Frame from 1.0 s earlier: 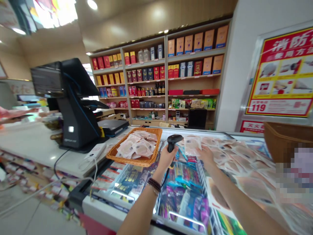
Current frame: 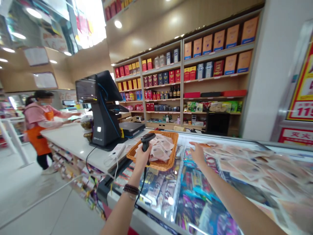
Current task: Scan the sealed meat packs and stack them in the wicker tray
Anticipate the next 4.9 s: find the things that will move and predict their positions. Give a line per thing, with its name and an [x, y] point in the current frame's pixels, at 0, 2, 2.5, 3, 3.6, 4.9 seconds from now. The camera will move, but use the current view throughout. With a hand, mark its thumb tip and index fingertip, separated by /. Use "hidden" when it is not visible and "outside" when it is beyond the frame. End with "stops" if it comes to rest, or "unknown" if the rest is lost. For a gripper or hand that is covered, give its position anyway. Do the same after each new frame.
black handheld barcode scanner: [147, 140] hidden [195, 146] [157, 132] [150, 138] [198, 154]
small sealed meat pack: hidden [225, 152] [222, 151] [192, 146] [164, 142] hidden
right hand: [191, 148]/[188, 143] [228, 156]/[230, 159] [225, 150]/[228, 154] unknown

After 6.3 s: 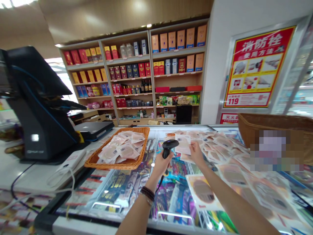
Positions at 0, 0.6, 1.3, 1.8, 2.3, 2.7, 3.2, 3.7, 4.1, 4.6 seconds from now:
black handheld barcode scanner: [169, 146] [158, 138] [146, 136] [136, 135] [167, 145] [170, 146] [177, 149] [178, 150] [172, 146] [126, 133]
small sealed meat pack: [183, 144] [184, 144] [137, 139] hidden hidden hidden hidden hidden hidden hidden
small sealed meat pack: hidden hidden hidden [190, 157] [189, 148] [188, 142] [189, 142] [189, 142] [189, 142] [162, 131]
left hand: [176, 152]/[171, 155] [165, 142]/[160, 147] unknown
right hand: [188, 144]/[191, 144] [186, 144]/[188, 144] [147, 135]/[148, 131] [181, 142]/[182, 140] unknown

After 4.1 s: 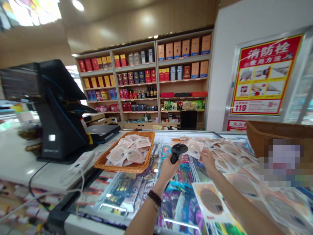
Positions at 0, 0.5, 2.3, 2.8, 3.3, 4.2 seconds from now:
black handheld barcode scanner: [178, 151] [134, 136] [169, 149] [167, 149] [173, 152] [172, 149]
small sealed meat pack: [195, 148] [168, 136] hidden hidden hidden hidden
small sealed meat pack: hidden hidden [189, 151] [186, 145] stops
left hand: [184, 158]/[178, 159] [142, 140]/[137, 146] [176, 154]/[170, 158] [175, 154]/[170, 158] [180, 158]/[173, 162] [179, 156]/[173, 158]
right hand: [198, 151]/[202, 151] [169, 138]/[173, 137] [191, 147]/[191, 143] [188, 144]/[192, 149] stops

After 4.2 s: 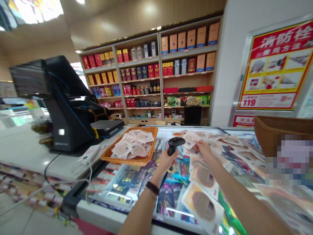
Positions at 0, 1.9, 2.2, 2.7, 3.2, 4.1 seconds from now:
black handheld barcode scanner: [175, 144] [178, 145] [175, 145] [179, 146] [177, 144] [122, 138]
small sealed meat pack: [191, 140] [143, 142] [143, 142] [143, 142] [143, 142] hidden
small sealed meat pack: hidden [199, 141] [190, 138] [194, 139] [193, 139] [143, 143]
left hand: [181, 150]/[176, 152] [185, 150]/[180, 153] [182, 150]/[177, 153] [186, 153]/[180, 155] [184, 151]/[179, 153] [128, 141]/[125, 147]
right hand: [192, 139]/[197, 142] [202, 142]/[205, 146] [195, 140]/[195, 144] [197, 138]/[198, 142] [197, 139]/[198, 142] [153, 131]/[154, 127]

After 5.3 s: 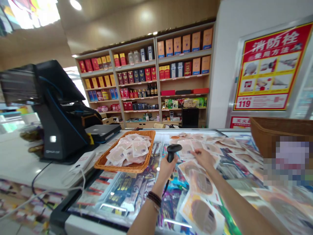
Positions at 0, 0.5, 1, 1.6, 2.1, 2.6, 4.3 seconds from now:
black handheld barcode scanner: [173, 150] [178, 152] [177, 152] [166, 145] [130, 140] [113, 148] [169, 148]
small sealed meat pack: [188, 148] [187, 141] [188, 143] [189, 141] [156, 133] [139, 148] [139, 148]
left hand: [180, 155]/[174, 159] [183, 160]/[178, 161] [184, 160]/[178, 162] [173, 151]/[168, 155] [137, 144]/[133, 149] [121, 153]/[117, 158] [175, 154]/[171, 157]
right hand: [191, 150]/[193, 153] [192, 147]/[195, 148] [192, 146]/[195, 148] [194, 144]/[197, 145] [160, 132]/[163, 132] [159, 137]/[159, 135] [189, 146]/[193, 147]

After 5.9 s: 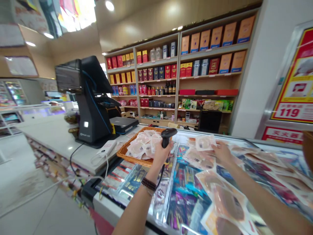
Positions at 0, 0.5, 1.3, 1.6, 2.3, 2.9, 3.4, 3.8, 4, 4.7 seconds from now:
black handheld barcode scanner: [168, 135] [137, 138] [190, 143] [191, 152] [197, 154] [205, 160] [197, 152] [156, 135] [133, 136] [144, 140]
small sealed meat pack: [205, 142] [161, 131] hidden hidden hidden hidden hidden hidden hidden hidden
small sealed meat pack: hidden hidden [206, 162] [209, 162] [224, 151] [224, 152] [222, 150] [195, 134] [171, 128] [158, 144]
left hand: [175, 141]/[170, 145] [143, 144]/[139, 147] [197, 151]/[191, 153] [198, 159]/[192, 161] [202, 163]/[198, 164] [209, 171]/[203, 171] [203, 162]/[196, 161] [163, 141]/[157, 145] [140, 140]/[135, 146] [151, 146]/[146, 150]
right hand: [210, 144]/[211, 143] [165, 134]/[166, 129] [213, 156]/[215, 160] [208, 161]/[215, 163] [227, 153]/[226, 158] [225, 152]/[226, 157] [225, 150]/[226, 155] [197, 135]/[200, 137] [174, 129]/[178, 129] [191, 141]/[192, 140]

